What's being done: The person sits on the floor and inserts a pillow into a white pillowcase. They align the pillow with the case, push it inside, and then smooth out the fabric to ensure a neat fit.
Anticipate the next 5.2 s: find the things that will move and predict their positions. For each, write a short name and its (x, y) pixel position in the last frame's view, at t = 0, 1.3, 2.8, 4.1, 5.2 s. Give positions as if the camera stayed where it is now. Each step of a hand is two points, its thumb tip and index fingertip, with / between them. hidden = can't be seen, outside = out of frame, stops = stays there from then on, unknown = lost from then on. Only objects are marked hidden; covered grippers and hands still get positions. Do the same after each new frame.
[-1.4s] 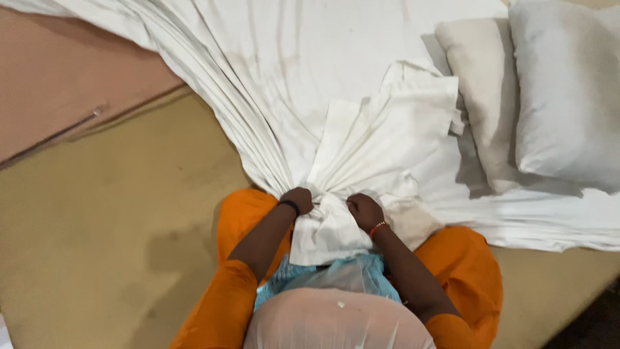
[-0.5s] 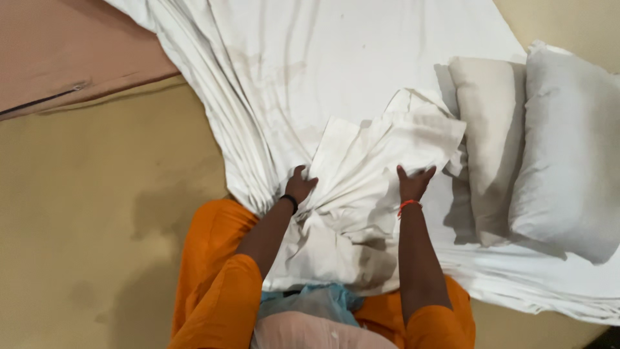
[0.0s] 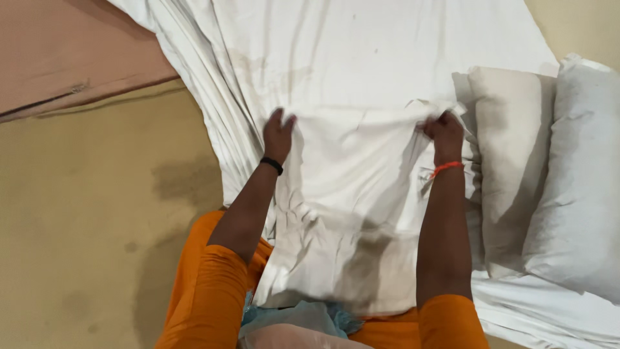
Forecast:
white stained pillowcase: (349, 204) (337, 217) (346, 222) (318, 143) (318, 143)
light grey stained pillow: (581, 179) (581, 179) (581, 179) (594, 179) (408, 193)
left hand: (294, 115)/(282, 105) (315, 243)/(313, 229) (354, 224)/(353, 200) (386, 246)/(395, 222) (350, 261)/(330, 225)
right hand: (430, 122)/(429, 116) (350, 248)/(354, 233) (382, 238)/(399, 224) (524, 243)/(503, 235) (384, 241)/(396, 224)

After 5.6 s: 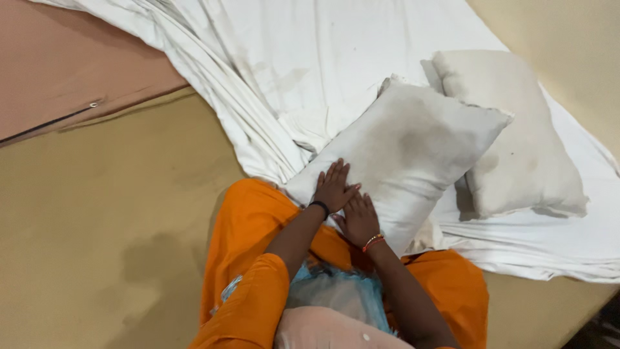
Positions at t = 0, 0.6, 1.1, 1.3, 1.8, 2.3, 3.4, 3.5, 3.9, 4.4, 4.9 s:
light grey stained pillow: (399, 160) (402, 166) (393, 167) (401, 160) (395, 166) (399, 156) (398, 157) (396, 155) (414, 159) (435, 170) (403, 203)
left hand: (359, 185)/(347, 163) (346, 196)/(344, 172) (345, 200)/(342, 175) (348, 198)/(345, 173) (346, 200)/(344, 175) (345, 201)/(343, 175) (360, 216)/(351, 183) (368, 233)/(361, 193) (370, 222)/(375, 183) (349, 178)/(353, 173) (328, 184)/(314, 176)
right hand: (336, 216)/(343, 192) (327, 230)/(324, 205) (457, 133)/(487, 119) (369, 168)/(379, 142) (443, 130)/(472, 114) (334, 189)/(340, 159) (417, 189)/(433, 202) (415, 188)/(422, 200) (449, 167)/(449, 161) (404, 148)/(413, 125) (454, 181)/(481, 172)

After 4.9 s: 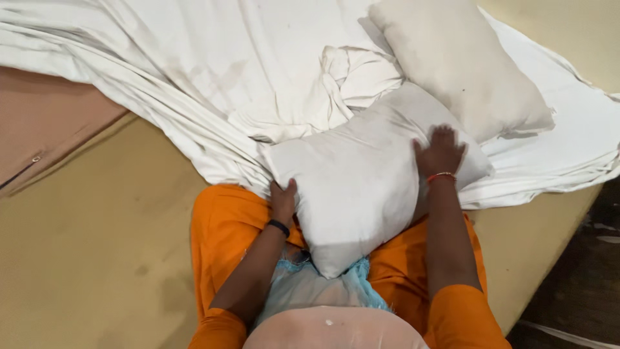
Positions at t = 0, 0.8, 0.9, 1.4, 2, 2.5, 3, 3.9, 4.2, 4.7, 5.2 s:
light grey stained pillow: (370, 174) (368, 175) (371, 171) (355, 179) (321, 166) (327, 166) (315, 162) (321, 166) stops
left hand: (293, 175)/(278, 170) (314, 168)/(299, 149) (319, 164)/(299, 154) (302, 183)/(291, 195) (340, 199)/(341, 165) (347, 249)/(356, 224) (338, 234)/(354, 212) (316, 162)/(303, 143) (315, 165)/(302, 145) (312, 168)/(300, 148) (313, 169)/(303, 149)
right hand: (414, 141)/(437, 126) (433, 164)/(468, 169) (434, 161)/(473, 169) (417, 158)/(445, 155) (353, 143)/(363, 116) (314, 207)/(306, 181) (338, 99)/(352, 76) (324, 212)/(322, 183) (331, 168)/(335, 140) (329, 112)/(338, 86) (301, 110)/(307, 81)

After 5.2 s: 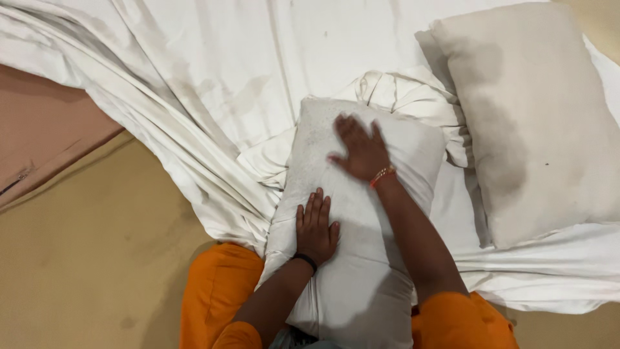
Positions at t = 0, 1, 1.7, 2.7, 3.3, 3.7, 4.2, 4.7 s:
light grey stained pillow: (349, 223) (351, 221) (357, 218) (360, 218) (363, 213) (361, 208) (364, 218) (393, 251)
left hand: (336, 224)/(326, 198) (340, 215)/(330, 191) (342, 211)/(332, 186) (348, 220)/(339, 195) (349, 218)/(340, 191) (330, 207)/(309, 183) (308, 191)/(295, 196) (354, 218)/(363, 192)
right hand: (328, 155)/(339, 120) (351, 266)/(350, 231) (365, 171)/(375, 141) (370, 208)/(370, 181) (384, 185)/(393, 161) (401, 231)/(423, 212) (416, 241)/(417, 225) (416, 279)/(421, 253)

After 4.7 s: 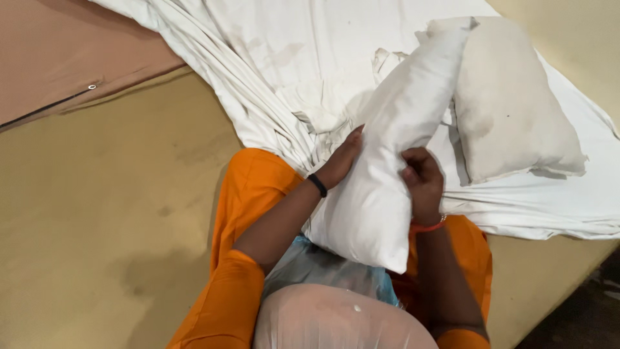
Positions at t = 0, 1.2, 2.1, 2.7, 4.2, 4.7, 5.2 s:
white stained pillowcase: (325, 116) (325, 116) (325, 116) (325, 116) (329, 104) (323, 106) (336, 113)
light grey stained pillow: (386, 160) (408, 160) (367, 155) (377, 198) (394, 185) (384, 179) (362, 178)
left hand: (359, 136)/(365, 128) (371, 171)/(377, 157) (306, 158)/(297, 144) (316, 170)/(311, 166) (327, 156)/(324, 131) (317, 58)/(306, 59) unknown
right hand: (401, 166)/(406, 151) (443, 150)/(437, 123) (399, 171)/(418, 180) (440, 167)/(456, 158) (404, 188)/(426, 190) (422, 189)/(431, 200) (383, 174)/(398, 166)

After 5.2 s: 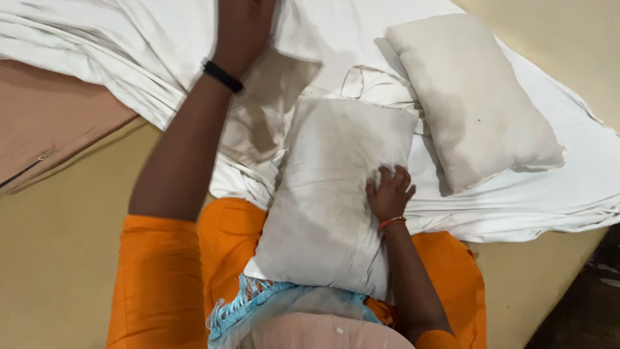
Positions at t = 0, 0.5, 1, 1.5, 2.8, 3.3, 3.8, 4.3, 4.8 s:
white stained pillowcase: (298, 142) (314, 158) (354, 183) (355, 163) (337, 129) (337, 127) (339, 121) (341, 135) (334, 136)
light grey stained pillow: (334, 199) (323, 238) stops
right hand: (366, 181)/(381, 171) (348, 199)/(348, 186) (418, 211)/(420, 193) (454, 159)/(451, 160) (389, 194)/(407, 184) (418, 186)/(418, 177) (423, 189)/(417, 169) (436, 197)/(428, 192) (375, 213)/(373, 195)

